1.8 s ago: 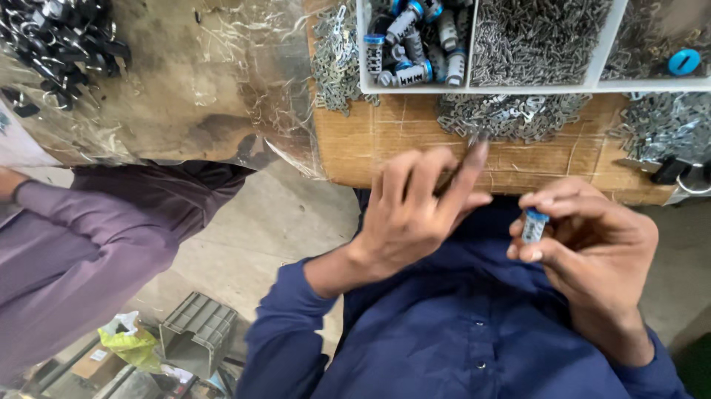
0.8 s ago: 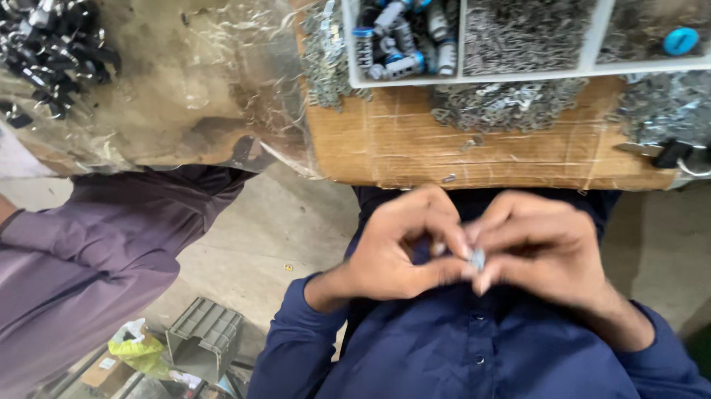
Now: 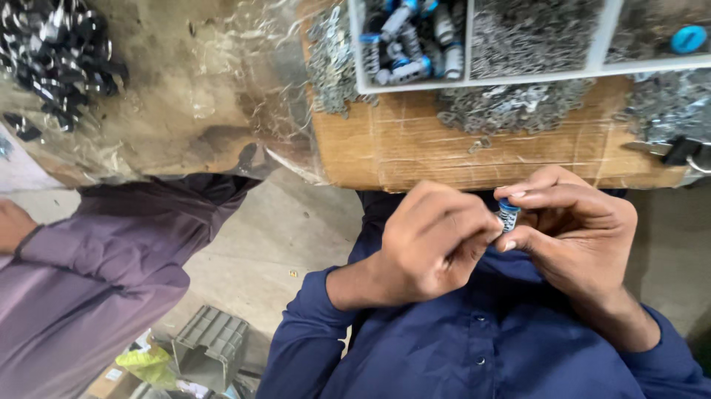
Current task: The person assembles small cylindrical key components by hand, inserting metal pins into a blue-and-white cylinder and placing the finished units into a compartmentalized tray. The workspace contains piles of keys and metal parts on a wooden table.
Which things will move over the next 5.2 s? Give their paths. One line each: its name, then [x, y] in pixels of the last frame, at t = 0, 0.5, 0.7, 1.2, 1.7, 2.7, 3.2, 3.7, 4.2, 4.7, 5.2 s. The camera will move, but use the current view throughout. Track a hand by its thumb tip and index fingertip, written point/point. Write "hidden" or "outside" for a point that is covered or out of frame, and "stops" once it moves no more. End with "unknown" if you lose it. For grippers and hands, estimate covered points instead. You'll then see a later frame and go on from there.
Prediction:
blue-capped grey lock cylinder: [507, 216] [553, 240] [598, 246] [544, 241] [548, 228] [499, 206] hidden hidden hidden hidden hidden
pair of black-headed keys on a ring: [688, 154] [688, 154] [688, 154] [688, 154] [688, 154] [457, 202] hidden hidden hidden hidden hidden
left hand: [497, 227]/[494, 221] [557, 268]/[570, 241] [561, 270]/[625, 273] [528, 275]/[571, 265] [522, 253]/[565, 243] [481, 218]/[469, 200] [398, 233]/[340, 224] [437, 11]/outside outside outside outside
right hand: [502, 235]/[515, 201] [552, 252]/[566, 224] [590, 268]/[591, 229] [530, 260]/[541, 226] [538, 267]/[552, 229] [516, 203]/[505, 191] [491, 206]/[486, 152] [578, 81]/[587, 41] outside outside outside

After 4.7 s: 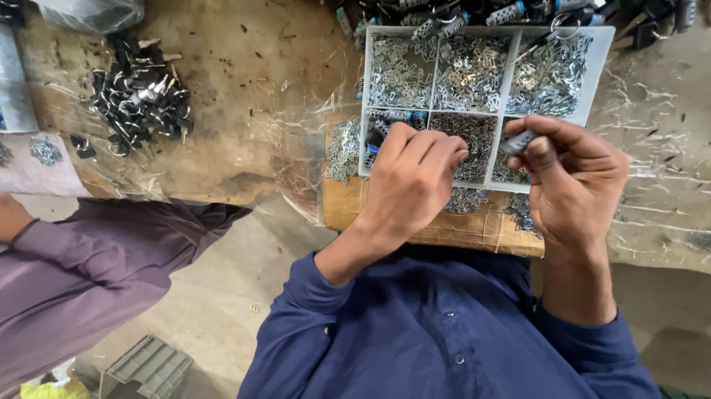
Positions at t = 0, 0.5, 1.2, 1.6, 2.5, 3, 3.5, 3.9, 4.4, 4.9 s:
blue-capped grey lock cylinder: [519, 142] [508, 139] [494, 147] [495, 147] [498, 141] [503, 136] [494, 141] [488, 144] [491, 151] [492, 162]
left hand: [461, 151]/[460, 145] [467, 148]/[470, 134] [486, 142]/[483, 133] [488, 149]/[489, 131] [481, 145]/[482, 130] [466, 143]/[465, 129] [475, 146]/[475, 135] [474, 153]/[476, 137] [474, 150]/[463, 147] [474, 164]/[462, 162]
right hand: [533, 136]/[533, 123] [497, 148]/[516, 118] [484, 156]/[506, 138] [486, 153]/[503, 139] [490, 151]/[511, 128] [499, 144]/[510, 125] [485, 150]/[504, 132] [479, 160]/[500, 139] [477, 155]/[501, 144] [478, 165]/[507, 159]

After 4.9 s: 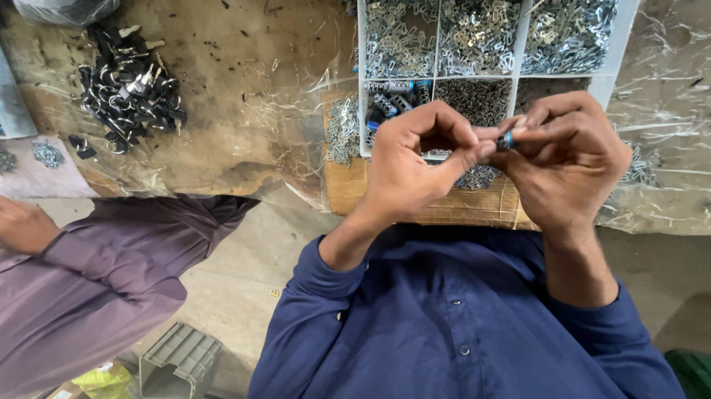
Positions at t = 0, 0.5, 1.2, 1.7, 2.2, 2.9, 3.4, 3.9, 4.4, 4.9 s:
blue-capped grey lock cylinder: [504, 141] [490, 174] [529, 114] [603, 259] [611, 261] [635, 230] [568, 275] [450, 283] [443, 277] [477, 273]
left hand: [483, 145]/[469, 142] [484, 196]/[468, 166] [464, 101]/[468, 83] outside unknown
right hand: [488, 144]/[521, 136] [481, 178]/[499, 164] [516, 128]/[546, 98] [585, 269]/[617, 257] [598, 277]/[631, 264] [603, 242]/[647, 240] [554, 288]/[591, 266] [452, 295]/[456, 272] [444, 290]/[449, 266] [477, 285]/[486, 256]

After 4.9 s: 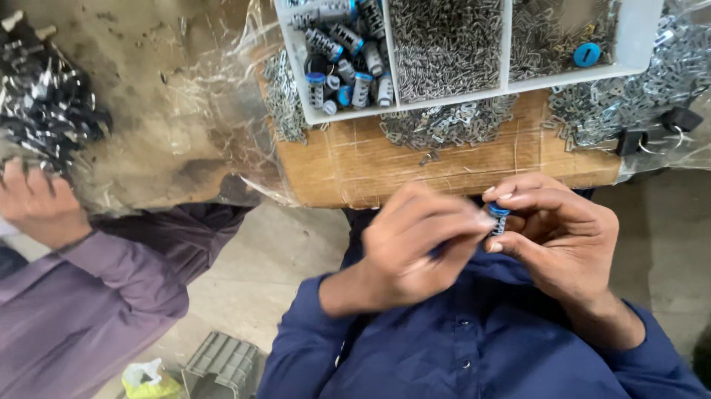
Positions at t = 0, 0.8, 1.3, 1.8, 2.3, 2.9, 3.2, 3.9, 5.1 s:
blue-capped grey lock cylinder: [497, 221] [496, 229] [528, 239] [528, 218] [460, 259] [485, 218] [482, 218] [483, 219] [476, 222]
left hand: [471, 221]/[471, 214] [479, 228]/[494, 216] [513, 232]/[512, 200] [476, 201]/[484, 191] [461, 259]/[464, 230] [407, 219]/[419, 200] [452, 229]/[453, 223] [464, 228]/[473, 221] [459, 231]/[451, 217]
right hand: [498, 236]/[506, 199] [494, 248]/[503, 208] [525, 259]/[535, 220] [521, 236]/[539, 196] [475, 258]/[476, 230] [482, 238]/[492, 202] [480, 239]/[488, 204] [482, 238]/[489, 201] [471, 238]/[481, 201]

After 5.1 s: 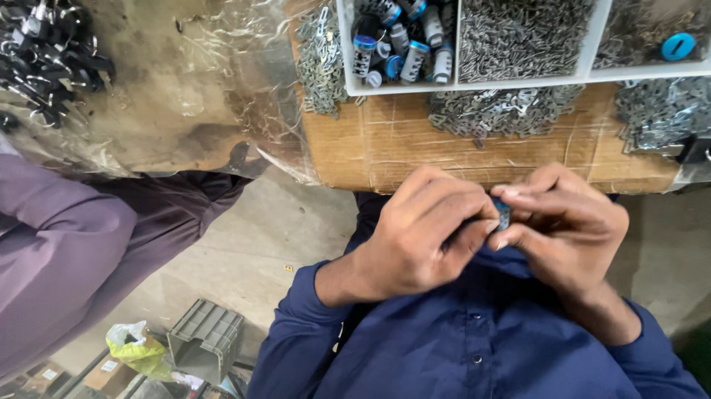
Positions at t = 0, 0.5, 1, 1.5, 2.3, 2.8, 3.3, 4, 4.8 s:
blue-capped grey lock cylinder: [501, 214] [517, 220] [540, 214] [603, 242] [536, 215] [548, 230] [514, 216] outside hidden
pair of black-headed keys on a ring: [697, 152] [697, 152] [697, 152] [697, 152] [697, 152] [697, 152] [697, 152] outside [443, 279]
left hand: [488, 222]/[483, 207] [441, 201]/[453, 185] [529, 228]/[547, 219] [582, 199]/[607, 162] [501, 237]/[523, 230] [489, 194]/[488, 153] [485, 231]/[490, 225] outside [481, 299]/[491, 274]
right hand: [494, 230]/[509, 192] [511, 238]/[528, 203] [534, 233]/[552, 198] [586, 264]/[609, 223] [521, 236]/[535, 201] [538, 246]/[556, 214] [513, 235]/[527, 201] outside [498, 236]/[485, 180]

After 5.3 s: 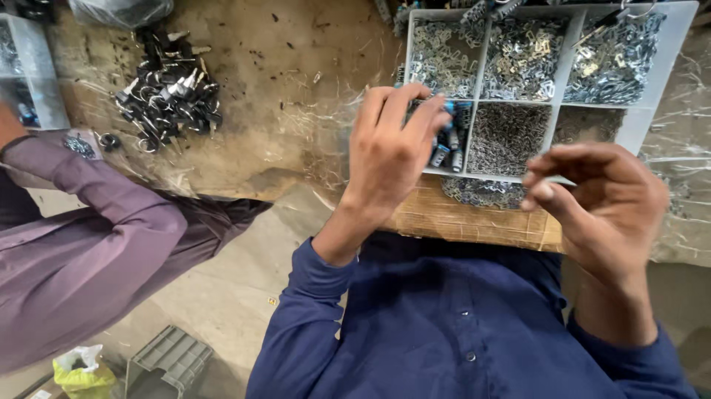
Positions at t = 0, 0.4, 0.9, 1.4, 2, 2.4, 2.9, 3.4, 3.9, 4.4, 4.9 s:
blue-capped grey lock cylinder: hidden hidden [576, 129] [539, 124] [536, 136] [537, 132] [531, 137] [529, 131] [546, 122] [546, 122] [539, 126]
left hand: [436, 125]/[434, 104] [441, 117]/[432, 94] [502, 150]/[503, 130] [503, 137]/[498, 128] [530, 132]/[524, 122] [523, 137]/[519, 128] [518, 137]/[515, 126] [519, 142]/[517, 122] [516, 127]/[513, 117] stops
right hand: [540, 176]/[552, 158] [540, 153]/[543, 138] [578, 126]/[575, 114] [538, 141]/[554, 109] [526, 145]/[549, 127] [528, 142]/[549, 123] [522, 145]/[544, 125] [522, 141]/[543, 122] [534, 133]/[558, 104] [533, 138]/[562, 106] [526, 138]/[553, 115]

